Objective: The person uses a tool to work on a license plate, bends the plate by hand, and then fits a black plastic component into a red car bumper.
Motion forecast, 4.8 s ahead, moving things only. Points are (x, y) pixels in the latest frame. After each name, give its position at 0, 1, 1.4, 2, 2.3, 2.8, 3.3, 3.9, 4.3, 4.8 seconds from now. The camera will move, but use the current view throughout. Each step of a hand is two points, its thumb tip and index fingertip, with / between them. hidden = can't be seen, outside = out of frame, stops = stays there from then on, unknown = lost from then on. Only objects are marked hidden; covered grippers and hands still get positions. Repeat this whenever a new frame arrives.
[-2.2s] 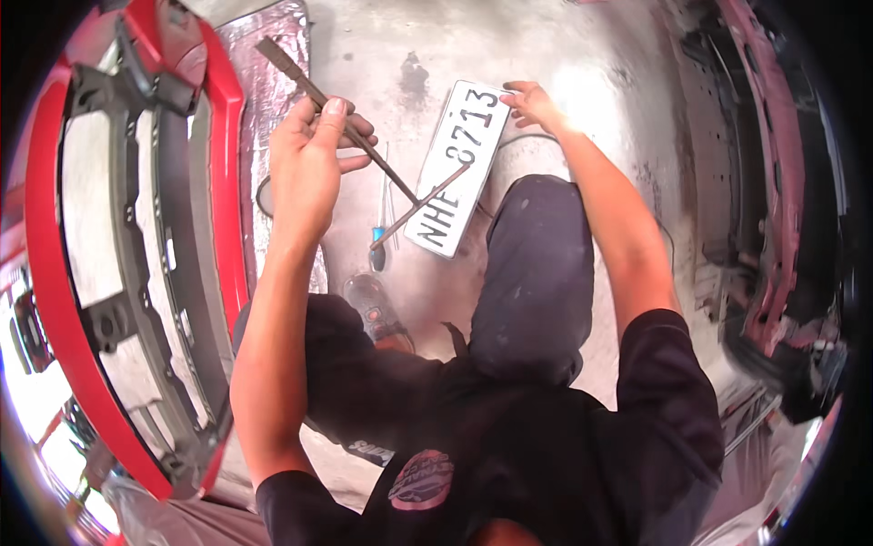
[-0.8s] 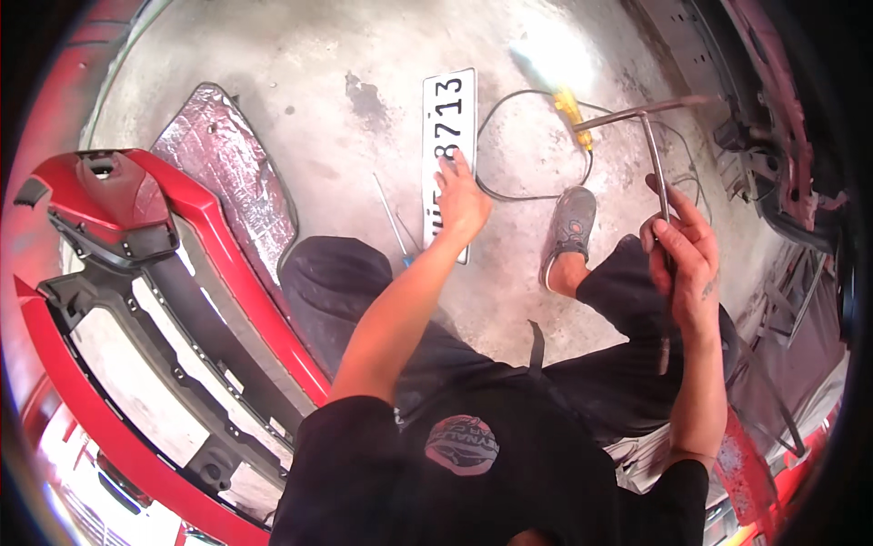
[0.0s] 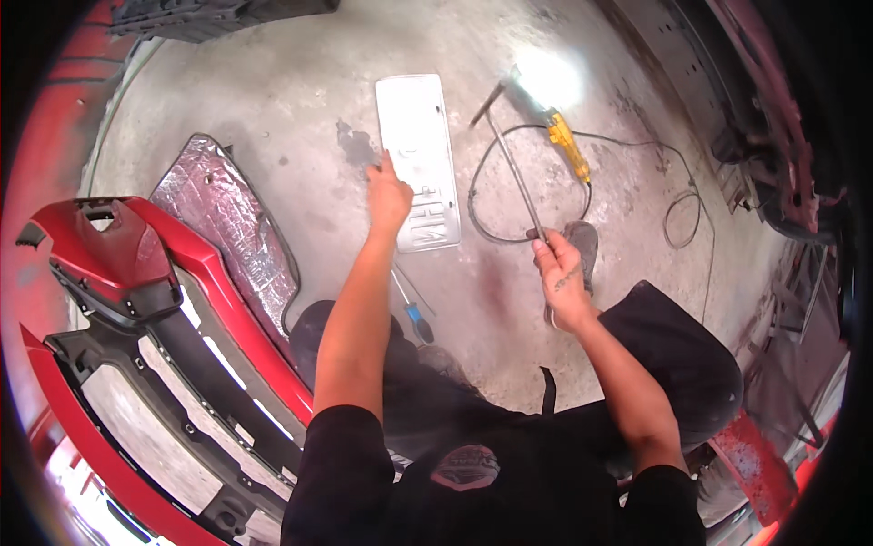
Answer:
metal T-handle wrench: (518, 182) (460, 120) (463, 126) (450, 122) (438, 123) (473, 119) (478, 137) (479, 143) (460, 125) (461, 131)
left hand: (401, 186)/(386, 153) (419, 180)/(416, 122) stops
right hand: (536, 242)/(529, 238) (494, 170)/(487, 143) (498, 173)/(489, 149) (487, 170)/(479, 146) (476, 167)/(467, 145) (504, 173)/(498, 146) (510, 191)/(503, 164) (509, 190)/(504, 167) (494, 180)/(488, 151) (498, 184)/(487, 153)

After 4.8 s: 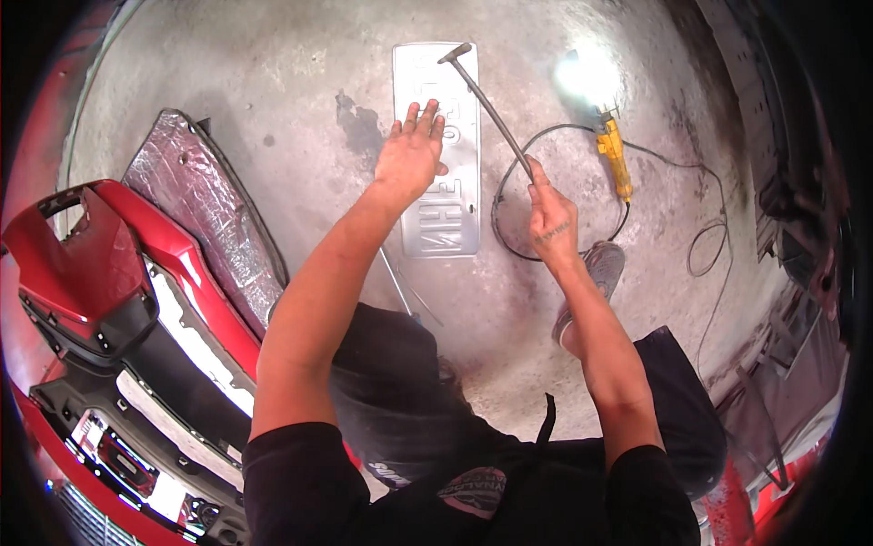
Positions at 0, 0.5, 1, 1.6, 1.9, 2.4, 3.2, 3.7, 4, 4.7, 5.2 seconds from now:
white license plate: (439, 147) (439, 149) (440, 148) (441, 148) (444, 146) (440, 147) (440, 146) (440, 145) (442, 145) (444, 142) (457, 135)
metal T-handle wrench: (499, 123) (498, 123) (507, 131) (501, 126) (488, 115) (480, 111) (479, 117) (526, 128) (504, 144) (542, 192) (525, 198)
right hand: (534, 195)/(528, 158) (539, 186)/(530, 155) (547, 181)/(538, 152) (541, 186)/(533, 154) (532, 173)/(520, 142) (530, 172)/(518, 139) (532, 178)/(520, 146) (558, 194)/(555, 166) (539, 210)/(533, 178) (554, 257)/(558, 233) (544, 270)/(545, 242)

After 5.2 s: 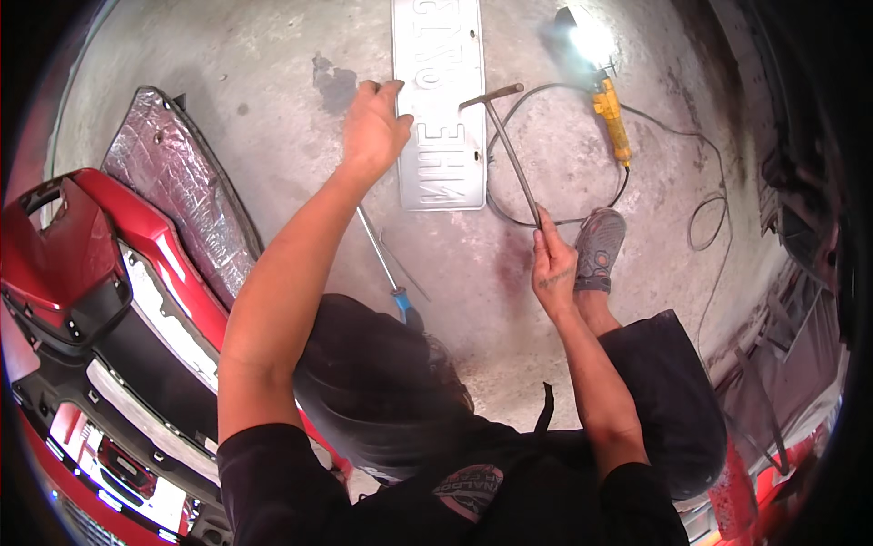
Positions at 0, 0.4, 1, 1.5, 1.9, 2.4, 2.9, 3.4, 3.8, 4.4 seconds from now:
white license plate: (441, 96) (440, 96) (439, 95) (439, 94) (391, 29) (398, 31) (398, 30) stops
metal T-handle wrench: (516, 161) (506, 154) (496, 149) (548, 176) (522, 143) (492, 121) (490, 112) (492, 112) (502, 107) (495, 110)
left hand: (405, 119)/(399, 85) (412, 151)/(425, 117) (411, 160)/(424, 113) (448, 203)/(477, 139) (410, 131)/(413, 82) (414, 131)/(417, 86) unknown
right hand: (539, 238)/(539, 208) (535, 225)/(533, 192) (535, 210)/(530, 179) (555, 245)/(558, 223) (538, 218)/(541, 190) (530, 189)/(525, 152) (535, 190)/(524, 147) (538, 184)/(528, 143) (538, 186)/(532, 148) (536, 185)/(529, 153)

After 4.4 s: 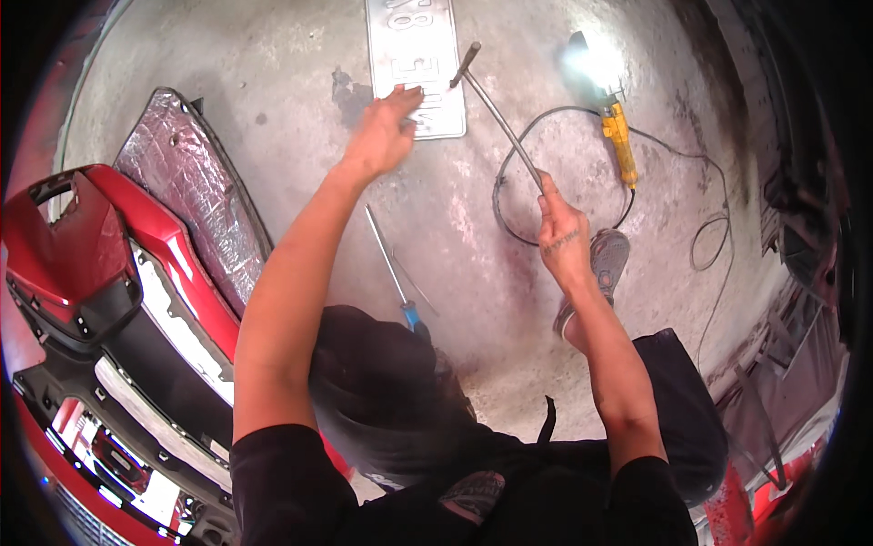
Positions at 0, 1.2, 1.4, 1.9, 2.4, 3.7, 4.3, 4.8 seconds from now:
white license plate: (415, 45) (418, 55) (418, 56) (434, 59) (439, 63) stops
metal T-handle wrench: (510, 134) (493, 174) (501, 168) (528, 188) (511, 180) (512, 176) (547, 161) (534, 179)
left hand: (413, 130)/(424, 100) (417, 124)/(391, 76) (416, 122)/(387, 78) (431, 132)/(438, 100) (440, 136)/(451, 105) (438, 136)/(450, 107) unknown
right hand: (546, 207)/(541, 176) (539, 251)/(528, 208) (539, 247)/(530, 208) (550, 260)/(550, 228) (548, 255)/(543, 219) (560, 249)/(551, 211) (576, 256)/(572, 210) (558, 251)/(556, 213)

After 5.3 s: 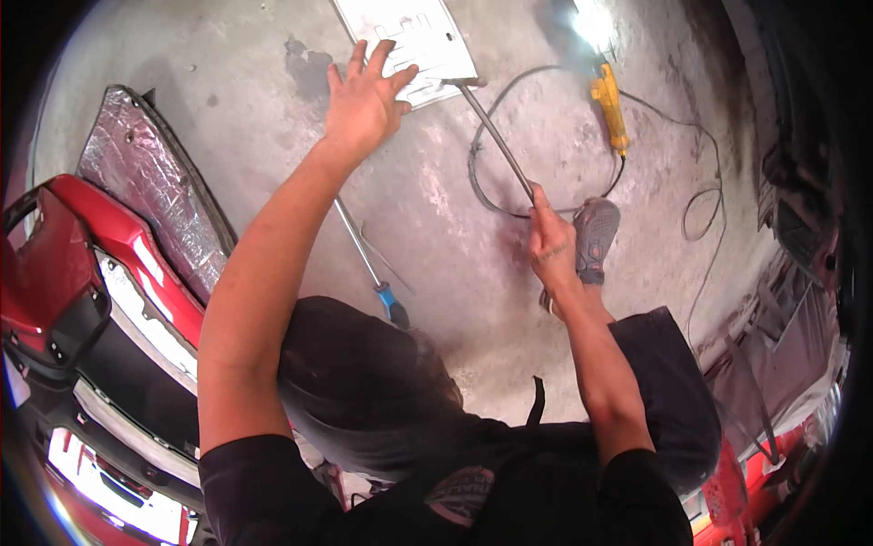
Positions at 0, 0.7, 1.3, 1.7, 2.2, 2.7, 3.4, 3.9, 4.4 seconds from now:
white license plate: (396, 23) (393, 31) (395, 25) (395, 25) (390, 16) (379, 29) (375, 17) (373, 10) (398, 49)
metal T-handle wrench: (501, 145) (502, 131) (500, 129) (503, 129) (511, 133) (515, 145) (527, 97) (487, 28) (527, 99)
left hand: (399, 101)/(411, 68) (398, 102)/(409, 69) (401, 101)/(413, 68) (398, 101)/(411, 69) (396, 106)/(393, 66) (380, 113)/(377, 77) (384, 116)/(380, 76) (420, 93)/(377, 54) (368, 118)/(363, 91)
right hand: (537, 217)/(532, 181) (539, 217)/(535, 173) (543, 212)/(534, 173) (545, 211)/(536, 172) (542, 210)/(538, 177) (548, 223)/(544, 191) (505, 170)/(506, 161) (457, 98)/(461, 89) (509, 182)/(505, 174)

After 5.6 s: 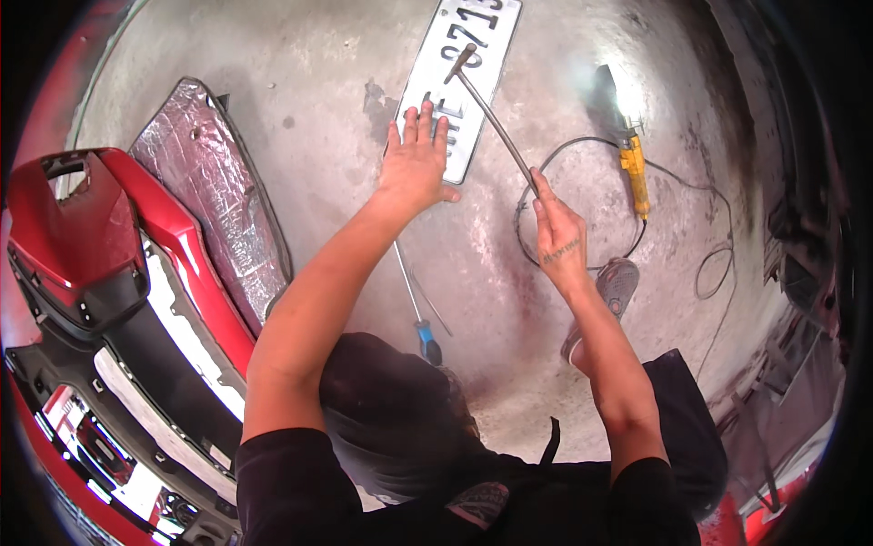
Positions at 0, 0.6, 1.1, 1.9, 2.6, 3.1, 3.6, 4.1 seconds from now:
metal T-handle wrench: (502, 132) (502, 122) (491, 115) (491, 112) (500, 107) (519, 110) (536, 113) (531, 109)
right hand: (540, 206)/(537, 169) (546, 196)/(533, 158) (535, 179)/(524, 143) (533, 176)/(523, 141) (536, 176)/(528, 138) (552, 175)/(546, 140) (563, 181)/(557, 147) (562, 178)/(558, 142)

